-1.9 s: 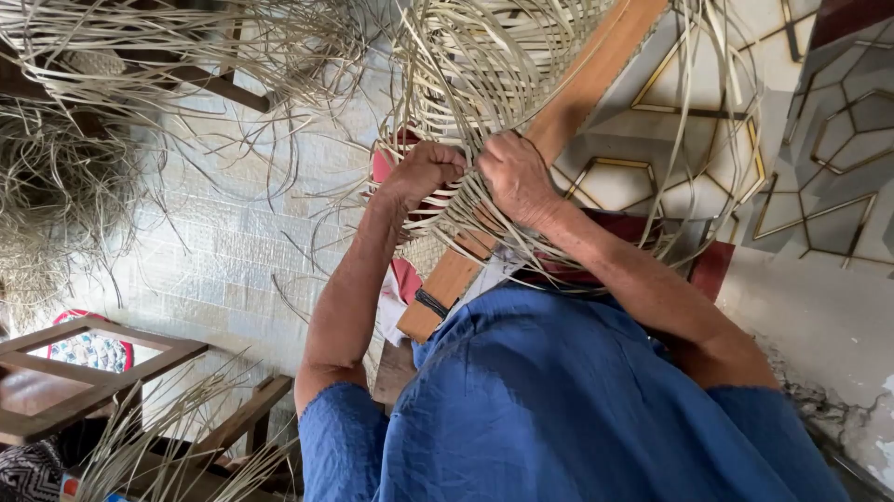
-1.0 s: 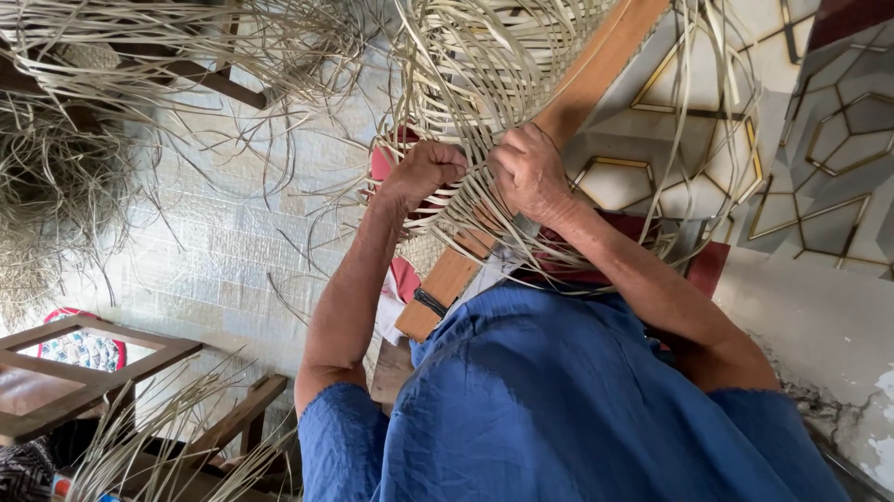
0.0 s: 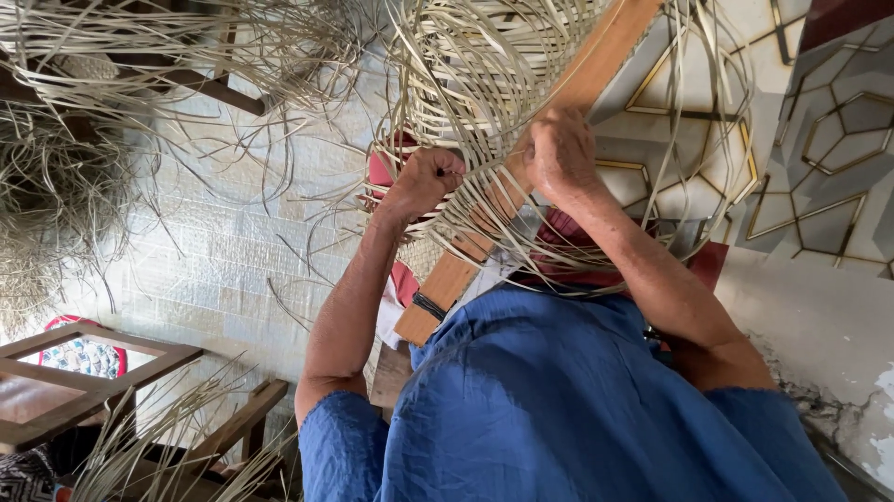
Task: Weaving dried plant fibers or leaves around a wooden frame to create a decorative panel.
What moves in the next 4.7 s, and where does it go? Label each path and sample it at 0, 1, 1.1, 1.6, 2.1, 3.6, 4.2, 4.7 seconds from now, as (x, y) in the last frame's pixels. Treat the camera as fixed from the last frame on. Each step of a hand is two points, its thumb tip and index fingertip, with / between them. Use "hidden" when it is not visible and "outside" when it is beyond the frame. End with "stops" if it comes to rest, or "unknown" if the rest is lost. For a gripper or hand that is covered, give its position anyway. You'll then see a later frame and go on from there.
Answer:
right hand: (532, 150)/(540, 152) (579, 100)/(569, 112) (581, 115)/(572, 95) (526, 151)/(519, 135) (466, 149)/(470, 148) (492, 192)/(497, 188) (482, 158)/(485, 150) (482, 186)/(490, 184)

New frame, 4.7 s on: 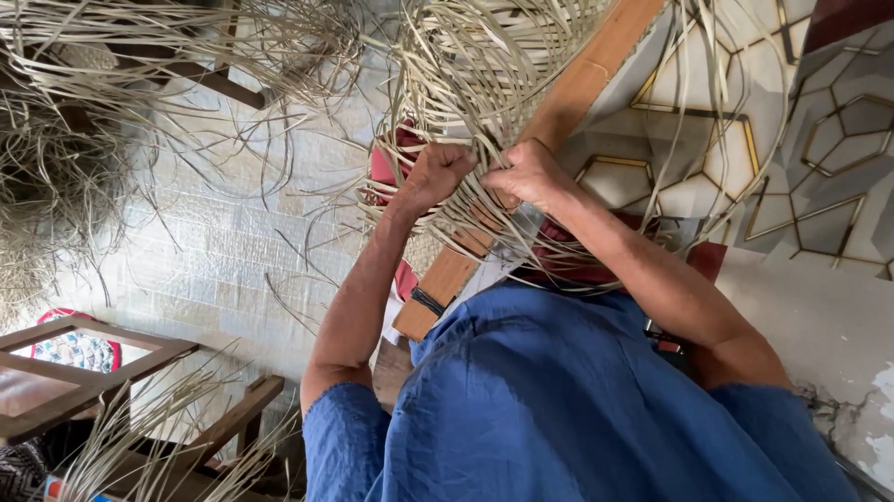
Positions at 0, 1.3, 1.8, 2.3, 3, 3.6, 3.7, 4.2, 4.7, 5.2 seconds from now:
left hand: (474, 161)/(463, 180) (481, 175)/(464, 177) (480, 167)/(464, 176) (489, 163)/(464, 176) (487, 165)/(462, 172) (488, 163)/(472, 173) (490, 163)/(465, 173) (486, 160)/(467, 172) (495, 158)/(482, 168) (494, 160)/(488, 162)
right hand: (481, 180)/(490, 178) (494, 130)/(496, 130) (486, 137)/(487, 137) (462, 191)/(488, 190) (499, 177)/(505, 181) (505, 136)/(513, 145) (500, 149)/(520, 152) (492, 132)/(528, 128) (535, 169)/(562, 178) (534, 192)/(553, 190)

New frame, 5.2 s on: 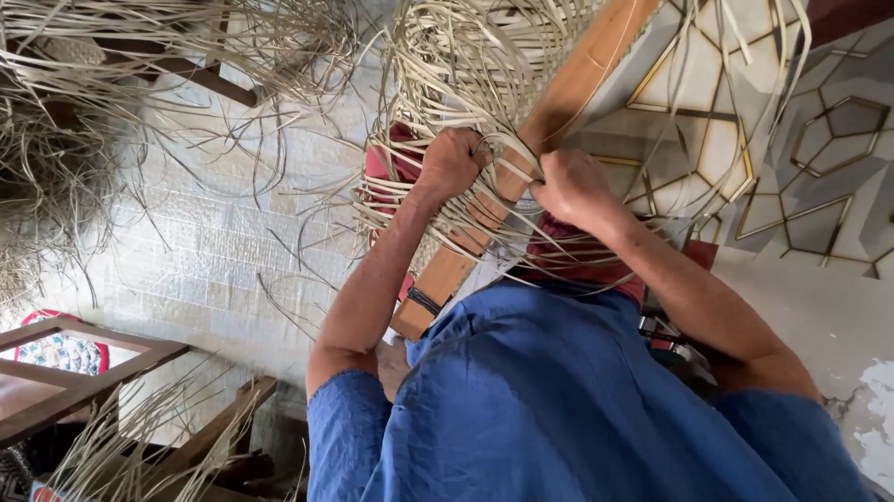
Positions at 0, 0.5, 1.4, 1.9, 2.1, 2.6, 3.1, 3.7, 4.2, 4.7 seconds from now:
woven panel of dried leaf strips: (472, 91) (471, 90) (472, 88) (476, 92) (474, 92) (474, 92) (485, 97) (490, 87) (481, 85) (482, 85)
left hand: (490, 159)/(484, 161) (482, 157)/(478, 160) (489, 152)/(483, 158) (499, 151)/(487, 157) (499, 153)/(488, 159) (497, 146)/(482, 159) (497, 144)/(486, 137) (436, 7)/(436, 9) (487, 129)/(468, 144) (500, 155)/(478, 138)
right hand: (530, 191)/(548, 189) (517, 162)/(525, 172) (496, 133)/(514, 130) (499, 173)/(527, 175) (591, 139)/(604, 135) (786, 128)/outside (516, 209)/(549, 156) (531, 202)/(541, 212) (510, 154)/(506, 136) (504, 145)/(500, 137)

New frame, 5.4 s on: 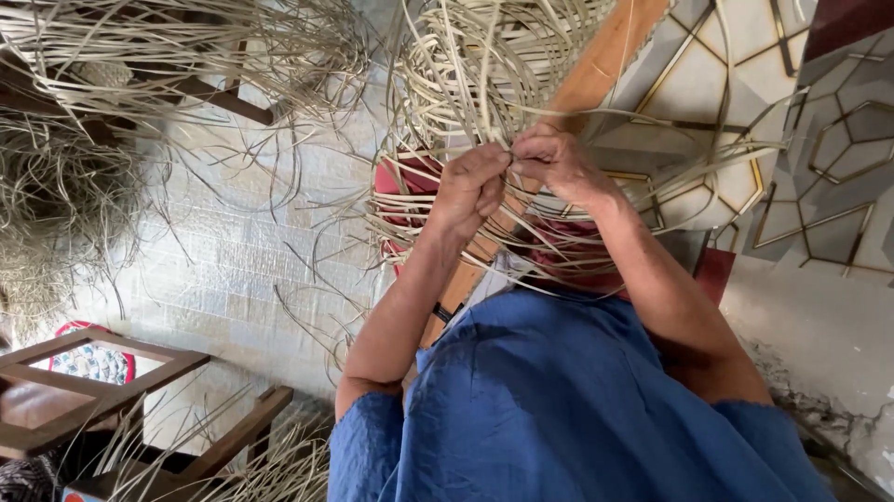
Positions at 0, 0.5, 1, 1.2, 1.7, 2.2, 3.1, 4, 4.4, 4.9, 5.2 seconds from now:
left hand: (504, 155)/(501, 157) (91, 217)/(75, 192) (500, 162)/(487, 168) (499, 164)/(498, 165) (477, 179)/(476, 180) (470, 172)/(473, 173) (476, 171)/(472, 183) (471, 176)/(464, 184) (481, 170)/(476, 178) (484, 161)/(468, 180) (487, 165)/(469, 178)
right hand: (506, 168)/(510, 156) (508, 168)/(495, 154) (521, 157)/(518, 134) (523, 156)/(521, 134) (525, 158)/(521, 133) (471, 159)/(471, 150) (477, 189)/(490, 190) (490, 132)/(508, 140) (488, 156)/(484, 152) (493, 189)/(507, 193) (488, 173)/(498, 159)

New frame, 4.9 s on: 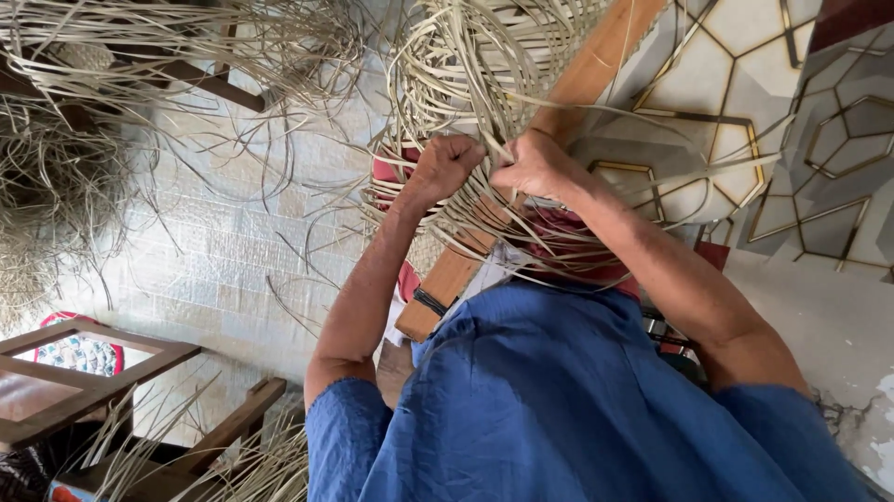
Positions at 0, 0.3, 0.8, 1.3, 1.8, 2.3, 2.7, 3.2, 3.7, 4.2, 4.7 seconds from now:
left hand: (484, 150)/(468, 169) (487, 154)/(469, 168) (484, 156)/(471, 169) (480, 163)/(463, 166) (483, 148)/(468, 167) (498, 149)/(481, 165) (492, 156)/(470, 164) (494, 162)/(472, 165) (495, 155)/(480, 167) (499, 147)/(475, 165) (503, 148)/(482, 159)
right hand: (493, 179)/(508, 183) (489, 162)/(499, 148) (494, 175)/(502, 182) (499, 114)/(484, 102) (499, 166)/(514, 166) (507, 188)/(525, 186) (504, 175)/(509, 188) (506, 116)/(509, 126) (502, 125)/(509, 132) (490, 182)/(525, 185) (532, 166)/(547, 157)

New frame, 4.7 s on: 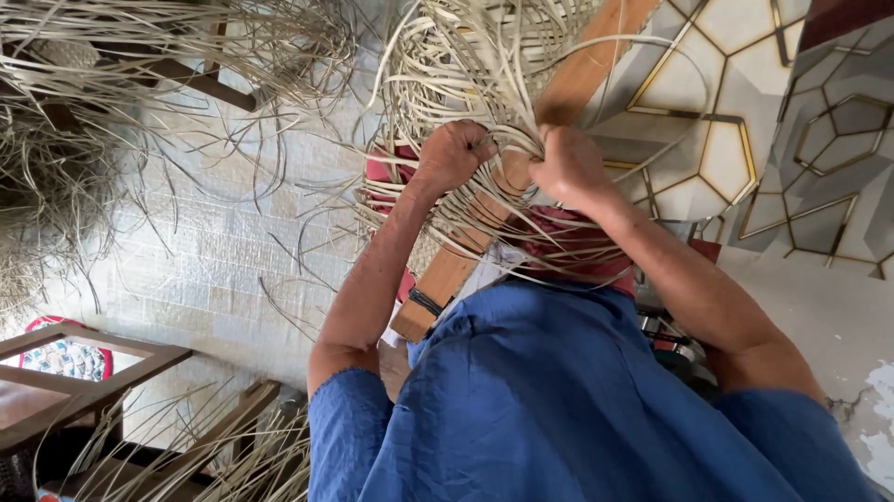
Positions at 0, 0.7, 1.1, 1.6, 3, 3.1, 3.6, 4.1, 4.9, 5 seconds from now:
woven panel of dried leaf strips: (475, 92) (475, 89) (473, 87) (473, 89) (482, 81) (484, 80) (486, 81) (485, 77) (477, 84) (477, 81)
left hand: (496, 147)/(475, 158) (497, 158)/(482, 158) (496, 145)/(487, 148) (484, 142)/(485, 153) (503, 144)/(494, 127) (502, 146)/(493, 129) (487, 110)/(492, 105) (416, 45)/(346, 23) (492, 145)/(468, 165) (491, 140)/(470, 161)
right hand: (524, 165)/(540, 157) (514, 127)/(520, 133) (521, 115)/(515, 116) (504, 121)/(510, 126) (518, 201)/(556, 153) (529, 207)/(546, 184) (533, 227)/(540, 231) (527, 174)/(529, 182) (496, 147)/(510, 144) (501, 158)/(514, 150)

